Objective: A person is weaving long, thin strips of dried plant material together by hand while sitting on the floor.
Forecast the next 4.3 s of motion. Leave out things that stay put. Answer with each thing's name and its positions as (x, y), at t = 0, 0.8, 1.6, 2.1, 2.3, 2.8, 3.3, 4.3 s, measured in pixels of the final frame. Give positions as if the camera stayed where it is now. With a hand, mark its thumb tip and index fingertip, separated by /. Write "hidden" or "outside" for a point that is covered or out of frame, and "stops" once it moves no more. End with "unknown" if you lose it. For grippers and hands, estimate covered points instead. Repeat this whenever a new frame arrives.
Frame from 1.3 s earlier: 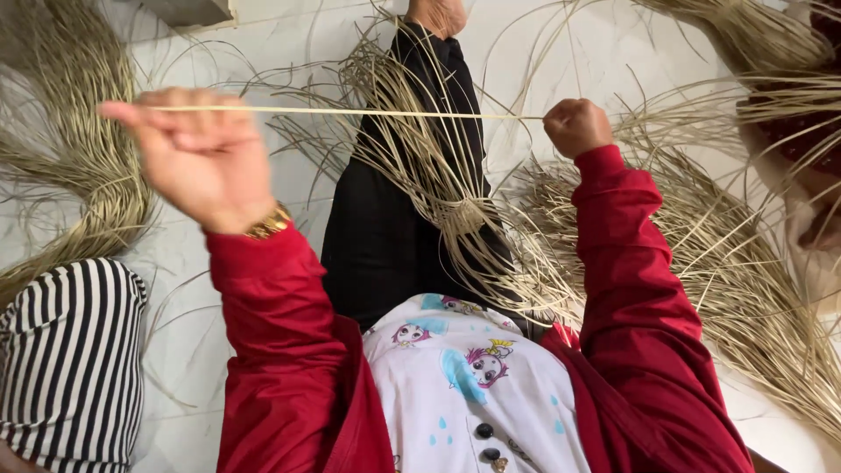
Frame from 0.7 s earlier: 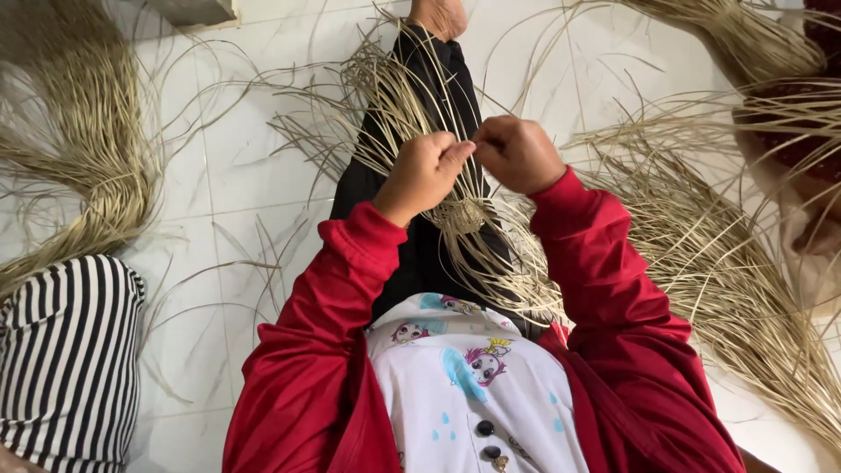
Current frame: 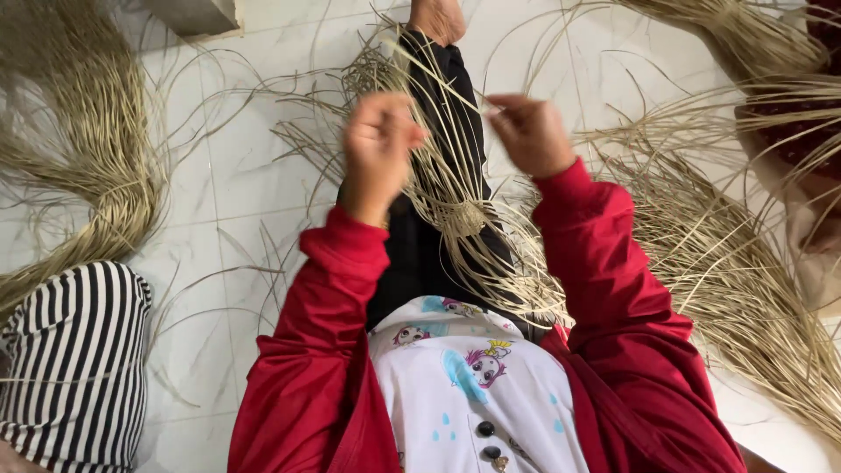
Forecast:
single dried plant strip: (447, 87) (415, 165) (539, 214) (481, 168) (456, 148) (459, 192) (450, 196) (458, 197)
left hand: (397, 110)/(400, 100) (345, 106)/(360, 102) (261, 103)/(245, 104) (412, 132)/(421, 131) (495, 199)/(496, 211) (457, 195)/(457, 199) stops
right hand: (502, 114)/(498, 101) (490, 223)/(486, 240) (585, 238)/(579, 226) unknown

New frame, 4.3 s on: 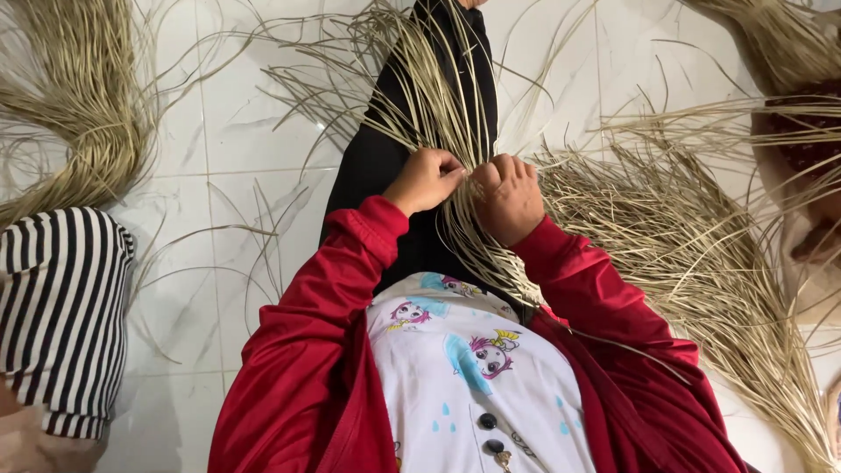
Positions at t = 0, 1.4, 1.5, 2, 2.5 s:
single dried plant strip: (469, 176) (479, 183) (482, 180) (477, 192) (486, 185)
left hand: (464, 175)/(463, 177) (476, 172)/(466, 182) (478, 170)/(463, 186) (471, 183)/(456, 190) (483, 178)/(457, 193)
right hand: (477, 188)/(477, 176) (475, 184)/(491, 184) (474, 188)/(488, 190) (475, 210)/(474, 202) (480, 187)/(493, 193)

